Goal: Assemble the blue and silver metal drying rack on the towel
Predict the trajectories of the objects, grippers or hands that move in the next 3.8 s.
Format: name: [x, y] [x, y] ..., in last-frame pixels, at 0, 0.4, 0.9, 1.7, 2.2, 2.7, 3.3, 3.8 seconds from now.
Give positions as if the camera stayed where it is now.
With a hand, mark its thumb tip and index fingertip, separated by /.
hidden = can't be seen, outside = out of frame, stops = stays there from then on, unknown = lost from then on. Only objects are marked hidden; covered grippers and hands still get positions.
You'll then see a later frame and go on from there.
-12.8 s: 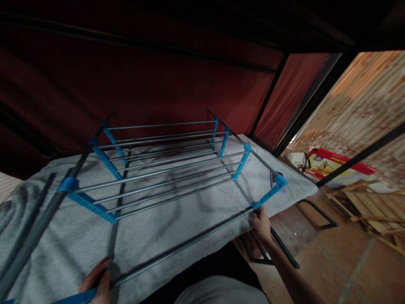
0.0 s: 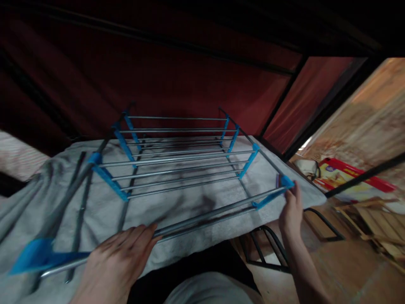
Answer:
blue and silver drying rack: hidden [186, 176] [179, 175] [178, 172] [179, 171] [182, 171] [185, 169] [176, 166]
silver metal rod: hidden [198, 221] [195, 222] [192, 217] [194, 218] [194, 216] [174, 222] [174, 222]

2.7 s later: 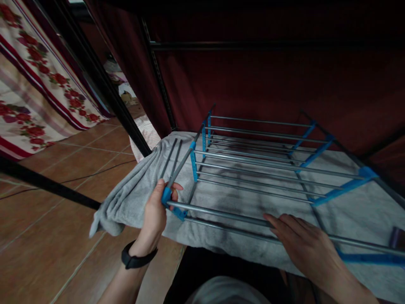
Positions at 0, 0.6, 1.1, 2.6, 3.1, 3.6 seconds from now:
blue and silver drying rack: [254, 172] [255, 171] [246, 165] [249, 169] [247, 167] [253, 172]
silver metal rod: [261, 222] [240, 218] stops
left hand: [165, 180]/[179, 191] [178, 172]/[181, 174] [189, 158]/[188, 160] [193, 155]/[190, 162] [193, 155]/[192, 160] [174, 166]/[180, 175]
right hand: [276, 232]/[262, 216] [265, 145]/[260, 143] unknown

